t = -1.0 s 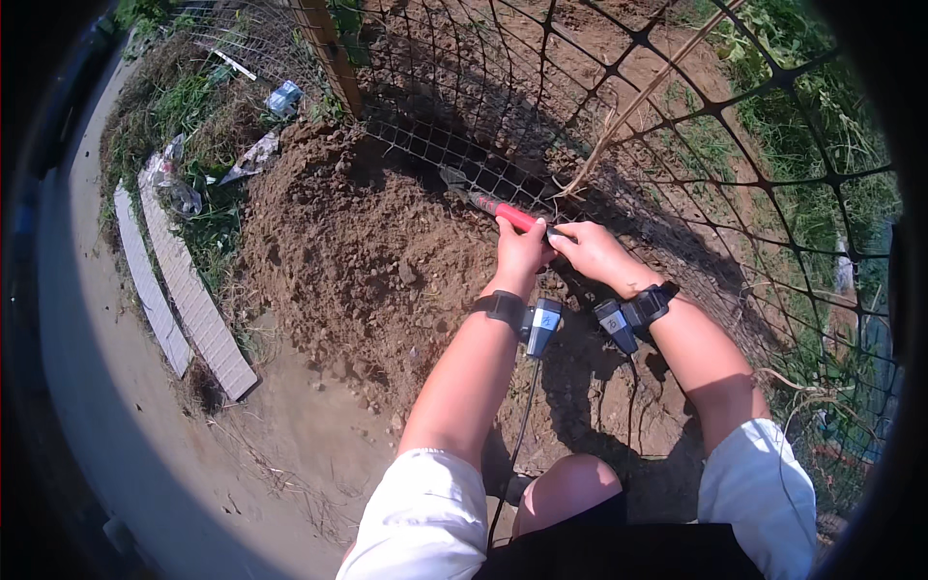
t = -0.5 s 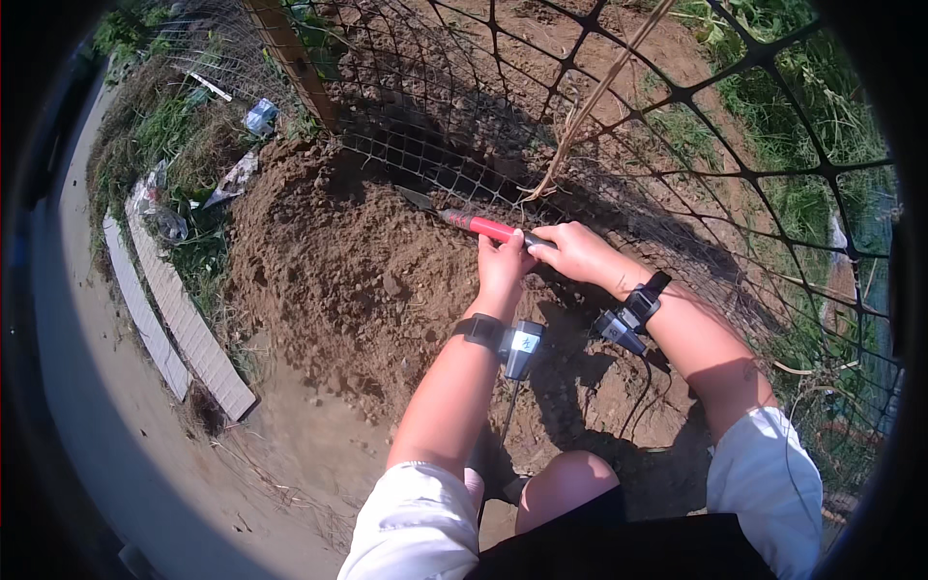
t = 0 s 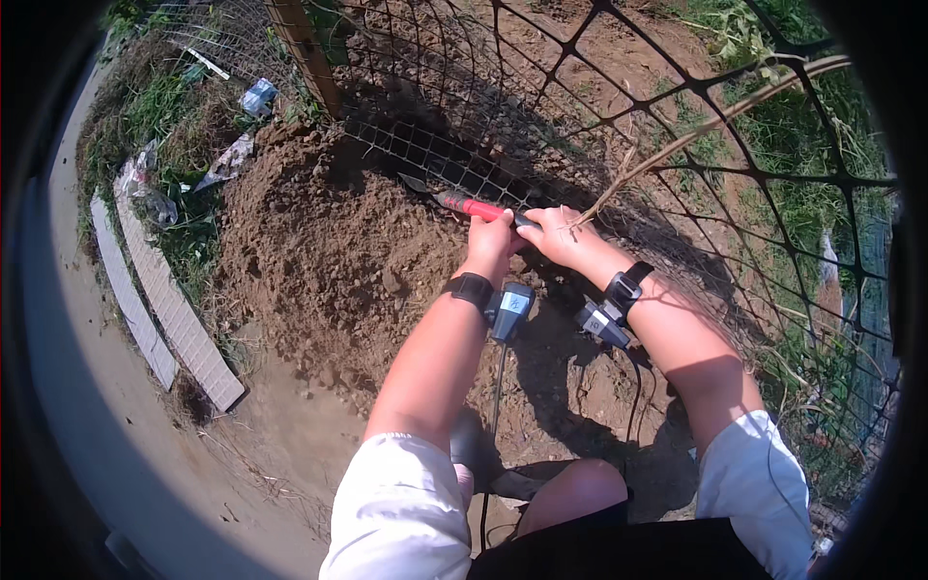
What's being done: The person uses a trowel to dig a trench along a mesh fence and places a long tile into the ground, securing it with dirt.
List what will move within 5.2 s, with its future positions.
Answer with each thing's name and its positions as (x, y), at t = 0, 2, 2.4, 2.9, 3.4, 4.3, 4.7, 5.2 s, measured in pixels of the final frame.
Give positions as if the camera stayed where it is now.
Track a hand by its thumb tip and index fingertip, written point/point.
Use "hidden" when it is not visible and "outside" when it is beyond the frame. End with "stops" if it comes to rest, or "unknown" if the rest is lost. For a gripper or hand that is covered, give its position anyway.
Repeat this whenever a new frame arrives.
small shovel with red and black handle: (481, 210) (480, 198) (478, 200) (473, 204) (475, 190) (476, 188) (481, 196) (480, 209)
left hand: (509, 215)/(502, 213) (513, 203)/(529, 212) (510, 203)/(523, 213) (507, 202)/(519, 214) (504, 187)/(519, 199) (510, 190)/(527, 197) (506, 197)/(520, 209) (508, 210)/(520, 221)
right hand: (519, 235)/(522, 221) (526, 213)/(533, 219) (517, 217)/(529, 216) (513, 218)/(528, 218) (518, 199)/(537, 201) (520, 204)/(539, 195) (520, 203)/(539, 215) (523, 225)/(538, 240)

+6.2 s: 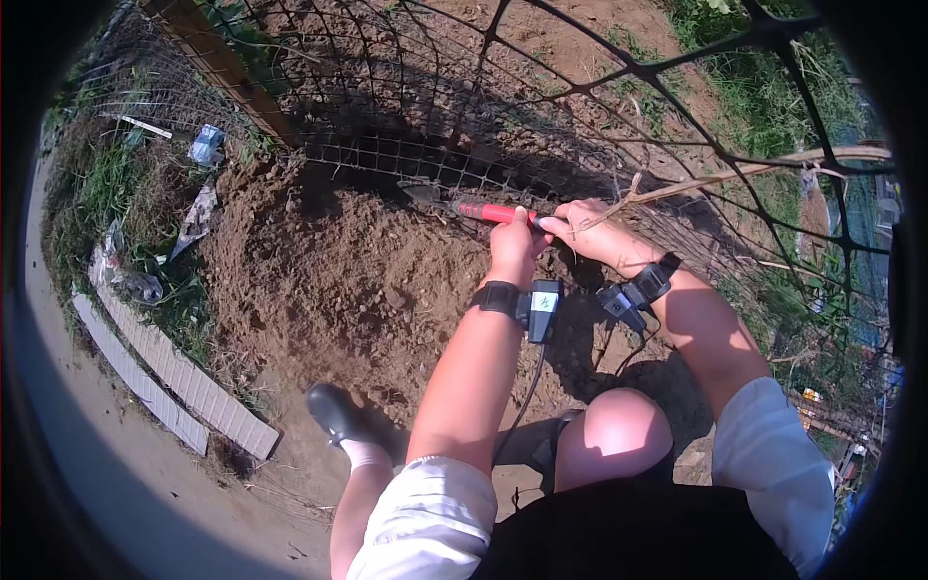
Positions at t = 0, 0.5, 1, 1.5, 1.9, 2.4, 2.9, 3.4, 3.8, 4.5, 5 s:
small shovel with red and black handle: (496, 213) (517, 235) (557, 246) (389, 308) (266, 394) (261, 398) (268, 384) (266, 380) (291, 377) (599, 276) (621, 279)
left hand: (522, 211)/(537, 222) (543, 222)/(555, 235) (583, 239)/(593, 249) (428, 329)/(436, 324) (261, 402)/(275, 389) (255, 399)/(267, 387) (267, 386)/(279, 370) (264, 388)/(280, 367) (312, 382)/(320, 365) (632, 280)/(633, 288) (176, 318)/(180, 303)
right hand: (547, 228)/(560, 236) (570, 245)/(579, 253) (599, 260)/(608, 261) (531, 263)/(523, 244) (433, 215)/(448, 220) (442, 211)/(449, 210) (481, 228)/(482, 229) (529, 293)/(521, 282) (535, 303)/(524, 289) (661, 314)/(661, 297) (676, 309)/(679, 286)

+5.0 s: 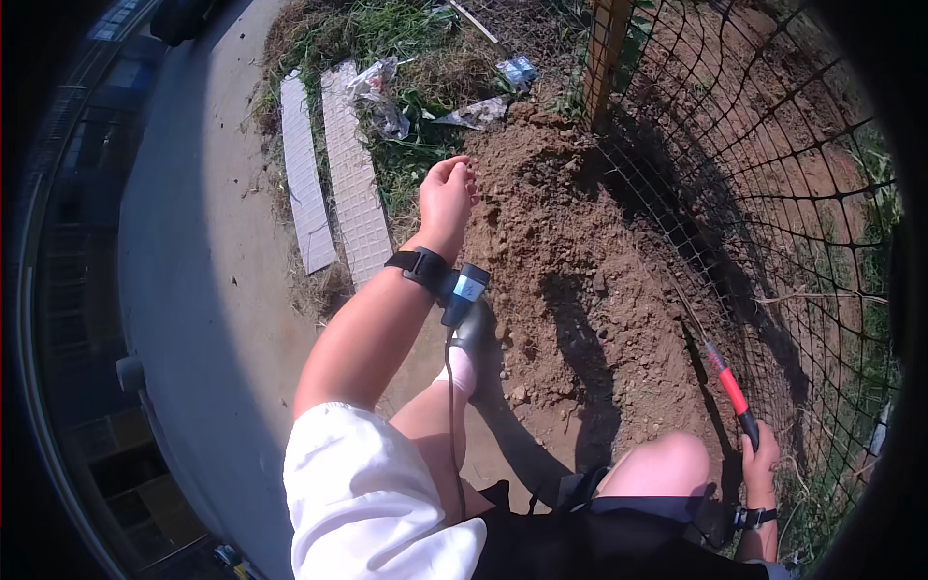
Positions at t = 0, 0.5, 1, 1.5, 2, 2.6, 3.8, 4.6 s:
small shovel with red and black handle: (729, 386) (680, 361) (581, 267) (522, 218) (520, 213) (515, 208) stops
long beige tile: (352, 177) (352, 177) (352, 177) (348, 171) (329, 185) (328, 216) (368, 187) (368, 187)
left hand: (463, 160)/(467, 154) (227, 293)/(227, 283) (349, 246)/(345, 243) (352, 208)/(342, 220) (324, 220)/(331, 228) (319, 233)/(327, 240) (309, 245)/(304, 246) (275, 231)/(282, 241)
right hand: (748, 432)/(759, 417) (735, 423)/(747, 397) (653, 340)/(655, 298) (567, 279)/(565, 242) (566, 272)/(564, 238) (568, 268)/(567, 224) (591, 247)/(596, 206) (611, 249)/(611, 214)

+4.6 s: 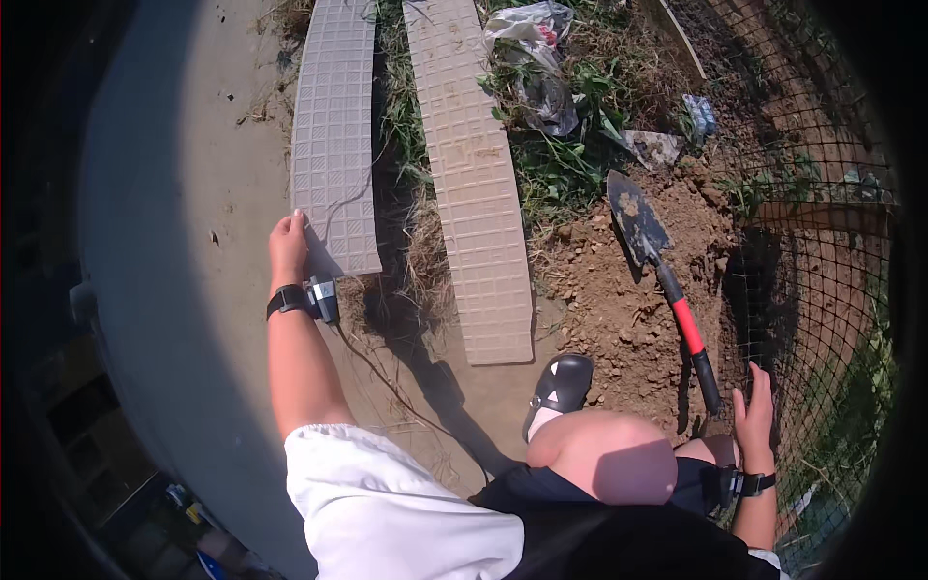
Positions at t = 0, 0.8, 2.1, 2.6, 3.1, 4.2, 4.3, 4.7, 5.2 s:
long light gray tile: (334, 138) (354, 125) (488, 177) (610, 200) (726, 379) (772, 422) (771, 418) (757, 417) (754, 421)
left hand: (302, 205)/(310, 219) (314, 209)/(337, 196) (374, 111)/(389, 115) (527, 186)/(511, 172) (733, 412)/(728, 414) (774, 466)/(782, 460) (774, 457)/(786, 451) (755, 438)/(758, 435) (750, 457)/(752, 455)
right hand: (741, 388)/(754, 360) (761, 393)/(776, 369) (646, 301)/(627, 293) (767, 406)/(755, 381) (753, 490)/(750, 477) (752, 499)/(757, 493) (748, 505)/(753, 499) (737, 503)/(742, 497) (733, 505)/(738, 500)

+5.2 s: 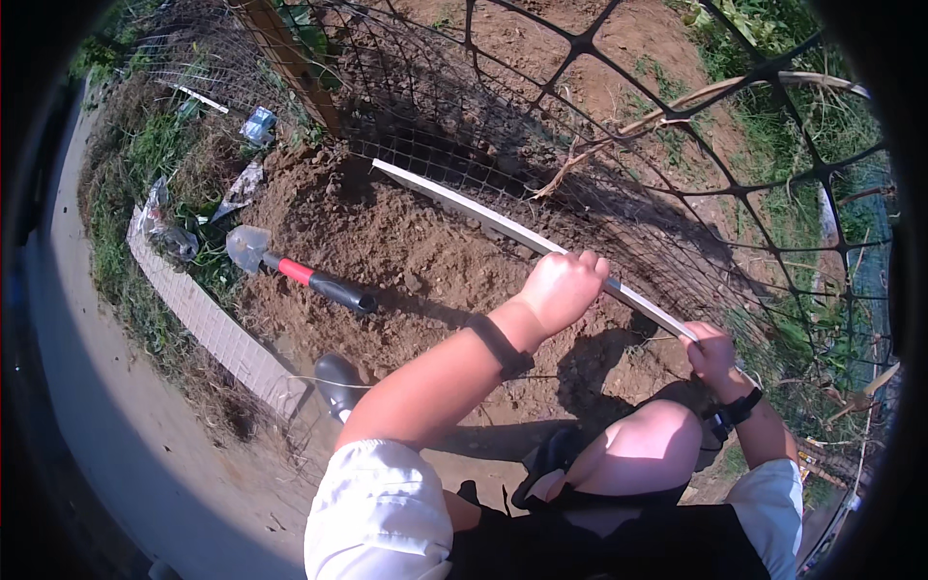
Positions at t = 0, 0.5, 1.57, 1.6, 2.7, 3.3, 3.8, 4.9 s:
long light gray tile: (534, 242) (525, 240) (584, 290) (583, 291) (542, 271) (534, 255) (552, 264) (536, 262)
left hand: (590, 278)/(589, 273) (528, 238)/(531, 234) (521, 241)/(515, 233) (521, 240)/(515, 233) (503, 241)/(501, 241) (512, 236)/(511, 234) (499, 224)/(503, 224) (497, 235)/(496, 233)
right hand: (684, 335)/(685, 323) (635, 312)/(636, 304) (618, 309)/(619, 306) (616, 311)/(618, 308) (621, 324)/(620, 315) (618, 306)/(619, 304) (619, 310)/(620, 309) (615, 313)/(615, 316)

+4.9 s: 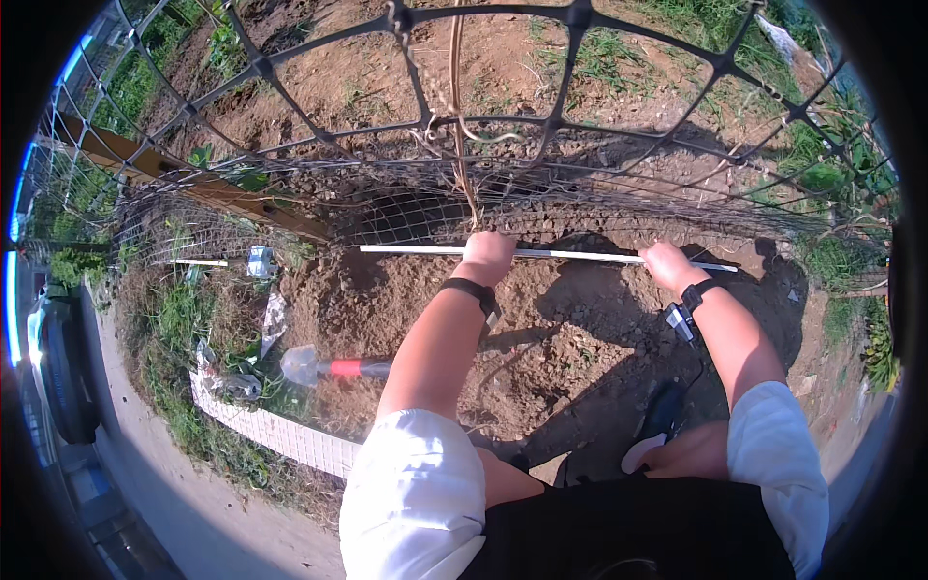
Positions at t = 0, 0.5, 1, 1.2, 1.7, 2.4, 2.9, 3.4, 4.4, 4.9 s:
long light gray tile: (551, 254) (547, 257) (560, 255) (569, 254) (576, 253) (576, 252) (567, 249) (558, 243) (556, 252) (544, 250)
left hand: (502, 250)/(502, 248) (505, 254)/(502, 256) (499, 247)/(502, 248) (495, 245)/(499, 245) (494, 242)/(500, 241) (493, 243)/(497, 243) (492, 244)/(494, 239) (486, 240)/(489, 239) (496, 246)/(495, 246) (512, 238)/(510, 237)
right hand: (647, 257)/(649, 260) (652, 266)/(651, 266) (646, 265)/(648, 263) (645, 263)/(645, 263) (728, 362)/(727, 350) (698, 263)/(700, 265) (697, 261)/(697, 262) (700, 254)/(700, 258) (696, 262)/(695, 263) (587, 343)/(571, 334)

